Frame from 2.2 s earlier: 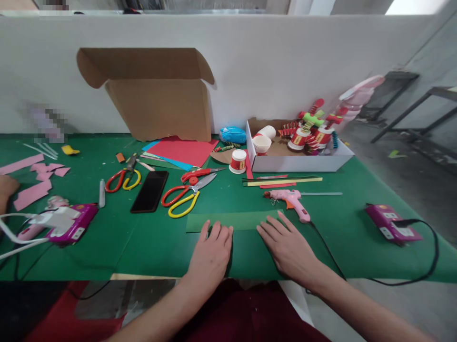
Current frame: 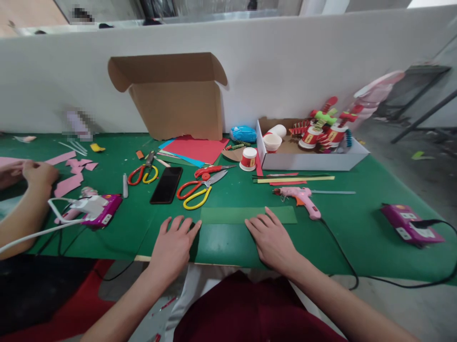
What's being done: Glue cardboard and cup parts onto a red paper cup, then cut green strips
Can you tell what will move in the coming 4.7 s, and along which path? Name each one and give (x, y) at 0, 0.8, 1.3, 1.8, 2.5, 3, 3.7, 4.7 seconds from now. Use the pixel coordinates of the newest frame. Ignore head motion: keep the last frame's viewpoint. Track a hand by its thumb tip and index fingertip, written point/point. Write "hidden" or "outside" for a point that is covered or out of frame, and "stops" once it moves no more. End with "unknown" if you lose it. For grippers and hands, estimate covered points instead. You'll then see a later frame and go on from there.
green paper strip: (248, 215) (250, 204) (228, 187) (248, 183) (237, 203) (239, 212) (220, 175) (234, 159)
left hand: (181, 237)/(199, 223) (219, 202)/(226, 203) (225, 165)/(225, 168) (248, 199)/(238, 205) (234, 175)/(229, 174) (239, 177)/(231, 182) (205, 155)/(197, 166) (214, 158)/(212, 166)
right hand: (256, 236)/(243, 224) (271, 168)/(261, 154) (260, 166)/(258, 163) (247, 172)/(238, 171) (225, 192)/(234, 196) (225, 189)/(227, 194) (226, 197)/(231, 200) (245, 169)/(243, 170)

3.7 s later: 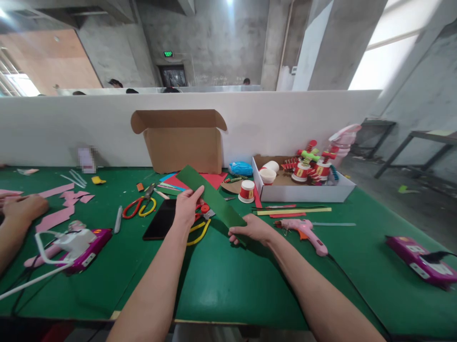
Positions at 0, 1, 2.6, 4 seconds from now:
green paper strip: (219, 206) (233, 190) (242, 209) (232, 263)
left hand: (206, 186)/(197, 197) (214, 189)/(212, 197) (240, 223)/(228, 226) (246, 229)/(239, 229)
right hand: (226, 229)/(231, 233) (245, 199)/(242, 201) (242, 206)/(245, 207) (234, 212)/(244, 216)

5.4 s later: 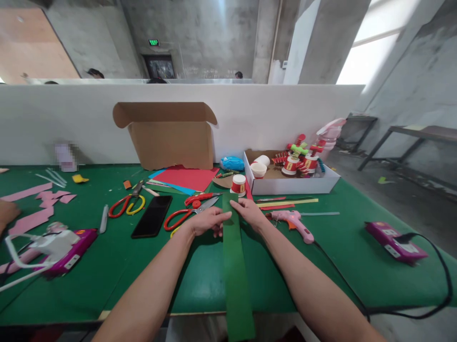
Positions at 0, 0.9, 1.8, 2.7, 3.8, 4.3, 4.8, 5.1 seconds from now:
green paper strip: (234, 258) (234, 259) (236, 258) (235, 255) (240, 252) (241, 264) (229, 241) (226, 232)
left hand: (236, 213)/(225, 225) (231, 207)/(226, 218) (233, 209)/(226, 216) (234, 212)/(227, 216) (234, 214)/(227, 216) (230, 216)/(225, 216) (224, 202)/(216, 206) (229, 209)/(223, 207)
right hand: (227, 201)/(232, 211) (228, 199)/(231, 209) (229, 198)/(230, 207) (231, 196)/(232, 205) (231, 196)/(231, 205) (221, 205)/(218, 205) (232, 205)/(231, 201) (233, 200)/(235, 196)

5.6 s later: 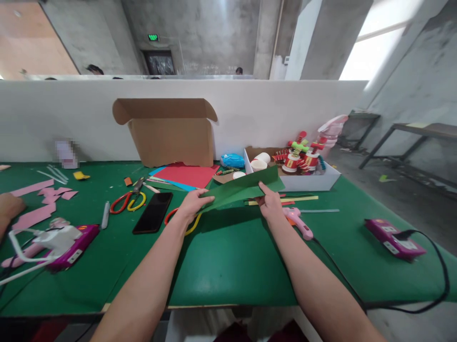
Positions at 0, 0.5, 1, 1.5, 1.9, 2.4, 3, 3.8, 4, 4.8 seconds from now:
green paper strip: (239, 190) (235, 179) (248, 189) (253, 190) (256, 192) (232, 191) (224, 190) (219, 186) (227, 192) (235, 186)
left hand: (218, 198)/(214, 194) (210, 186)/(203, 187) (221, 192)/(219, 196) (227, 206)/(224, 203) (229, 202)/(225, 205) (228, 196)/(224, 209) (222, 195)/(218, 206) (217, 191)/(215, 203) (224, 197)/(221, 209) (215, 188)/(213, 199)
right hand: (257, 180)/(262, 180) (247, 189)/(245, 181) (241, 185)/(242, 188) (226, 201)/(232, 200) (232, 193)/(236, 197) (227, 196)/(230, 201) (237, 187)/(241, 200) (240, 187)/(240, 198) (230, 193)/(233, 207) (237, 186)/(240, 200)

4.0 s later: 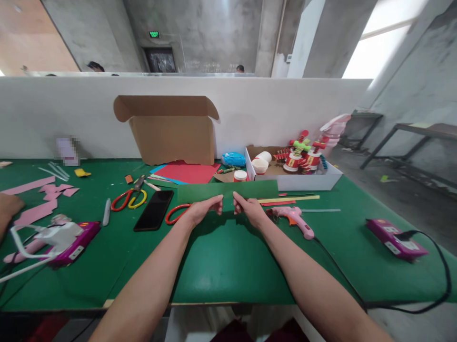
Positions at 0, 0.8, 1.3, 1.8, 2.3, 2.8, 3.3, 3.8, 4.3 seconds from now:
green paper strip: (228, 191) (236, 185) (245, 181) (239, 188) (230, 191) (234, 196) (220, 184) (226, 187) (244, 185)
left hand: (225, 196)/(222, 208) (216, 186)/(214, 198) (205, 179)/(205, 189) (229, 200)/(222, 204) (226, 193)/(223, 208) (227, 197)/(221, 213) (215, 189)/(211, 204) (223, 191)/(219, 206) (217, 185)/(216, 197)
right hand: (231, 191)/(235, 206) (238, 184)/(241, 199) (246, 180)/(248, 194) (236, 187)/(236, 201) (235, 190)/(233, 205) (228, 195)/(233, 208) (250, 177)/(251, 191) (231, 194)/(235, 203) (241, 183)/(243, 199)

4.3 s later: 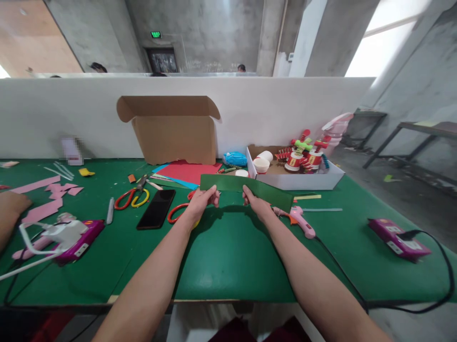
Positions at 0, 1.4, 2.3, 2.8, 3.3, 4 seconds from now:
green paper strip: (246, 184) (217, 184) (225, 188) (237, 186) (248, 177) (226, 189)
left hand: (219, 184)/(218, 196) (217, 184)/(216, 203) (226, 189)/(225, 207) (220, 184)/(218, 199) (204, 176)/(204, 190) (227, 192)/(225, 206)
right hand: (242, 183)/(245, 198) (248, 179)/(250, 193) (230, 194)/(236, 205) (236, 185)/(239, 200) (252, 177)/(250, 192) (232, 189)/(234, 203)

